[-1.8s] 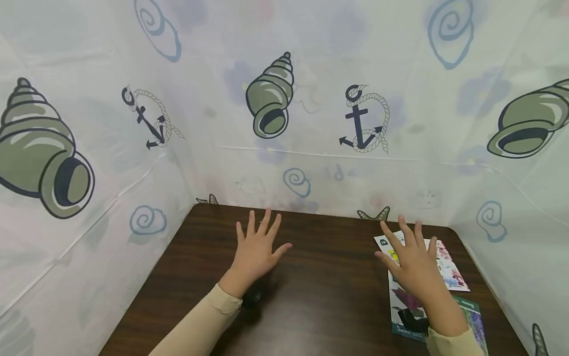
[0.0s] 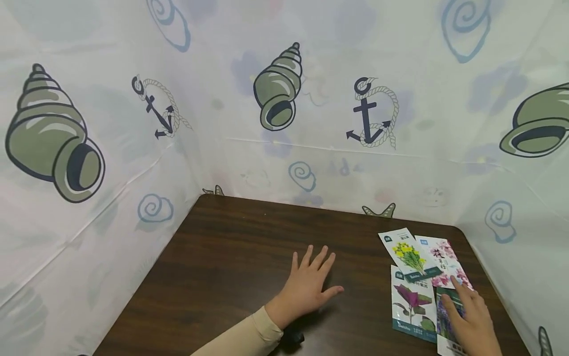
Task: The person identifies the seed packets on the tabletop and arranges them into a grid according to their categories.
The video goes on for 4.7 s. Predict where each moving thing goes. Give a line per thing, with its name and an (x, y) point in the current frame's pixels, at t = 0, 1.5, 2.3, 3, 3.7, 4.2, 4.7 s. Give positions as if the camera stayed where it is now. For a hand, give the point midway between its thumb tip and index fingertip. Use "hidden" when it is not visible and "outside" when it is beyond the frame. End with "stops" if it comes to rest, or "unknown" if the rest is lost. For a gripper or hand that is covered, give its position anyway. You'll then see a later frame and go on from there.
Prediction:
white seed packet with magenta plant picture: (413, 301) (413, 301) (414, 300) (406, 308) (387, 299) (375, 293) (361, 286)
left hand: (331, 270) (388, 305) (402, 319) (393, 319) (377, 309) (373, 300) (360, 293)
right hand: (439, 283) (459, 301) (453, 301) (444, 300) (443, 299) (442, 299) (447, 296)

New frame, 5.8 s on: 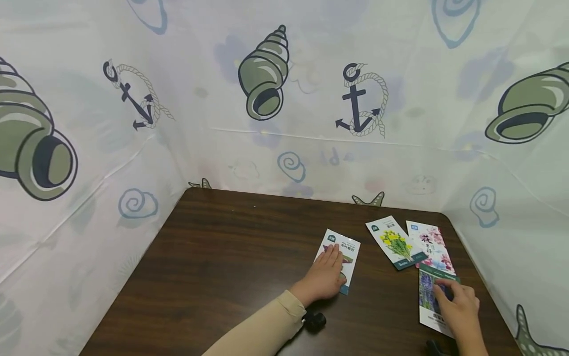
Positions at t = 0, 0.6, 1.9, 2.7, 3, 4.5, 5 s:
white seed packet with magenta plant picture: (336, 260) (321, 249) (300, 235) (290, 229) (286, 227) (272, 219) (272, 219)
left hand: (336, 264) (322, 251) (300, 238) (290, 233) (285, 232) (274, 224) (274, 223)

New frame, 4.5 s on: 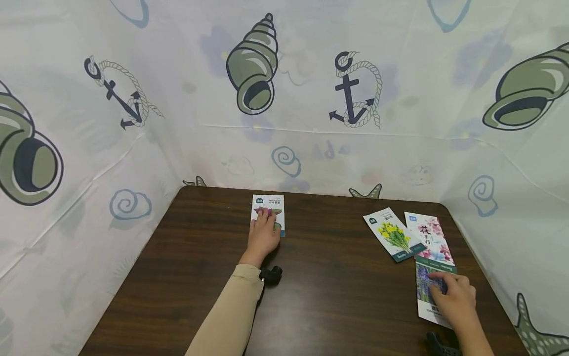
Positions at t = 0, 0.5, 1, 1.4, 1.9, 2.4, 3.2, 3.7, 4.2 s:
green lavender seed packet: (438, 294) (437, 294) (433, 294) (428, 293) (420, 290) (414, 289) (400, 286) (390, 285) (381, 284)
right hand: (422, 279) (421, 280) (417, 280) (411, 279) (402, 280) (395, 282) (382, 282) (373, 281) (365, 281)

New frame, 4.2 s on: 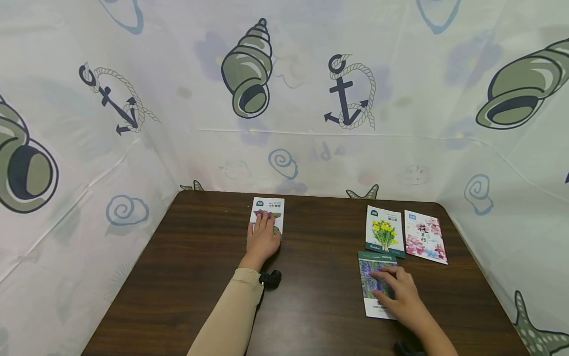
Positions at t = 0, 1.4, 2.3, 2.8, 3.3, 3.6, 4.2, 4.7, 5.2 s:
green lavender seed packet: (380, 285) (361, 274) (349, 265) (344, 260) (337, 254) (334, 250) (328, 243) (327, 240) (319, 232)
right hand: (363, 282) (344, 274) (334, 266) (327, 262) (322, 256) (319, 251) (314, 246) (316, 247) (309, 239)

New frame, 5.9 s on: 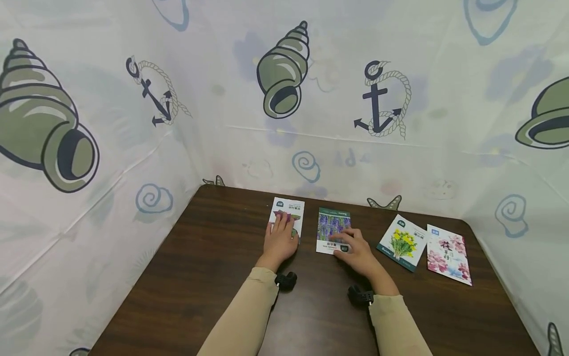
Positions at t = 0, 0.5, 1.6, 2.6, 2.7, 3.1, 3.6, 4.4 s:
right hand: (323, 245) (322, 245) (325, 243) (347, 229) (351, 228) (366, 225) (385, 225) (386, 227)

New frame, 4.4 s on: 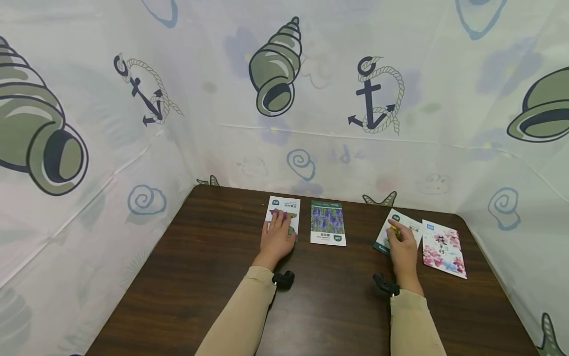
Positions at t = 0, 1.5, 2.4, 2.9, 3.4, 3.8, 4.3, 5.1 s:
yellow flower seed packet: (398, 235) (392, 239) (393, 244) (393, 249) (394, 254) (395, 259) (394, 268) (393, 281)
right hand: (381, 224) (373, 234) (374, 240) (374, 243) (375, 248) (375, 253) (374, 260) (372, 274)

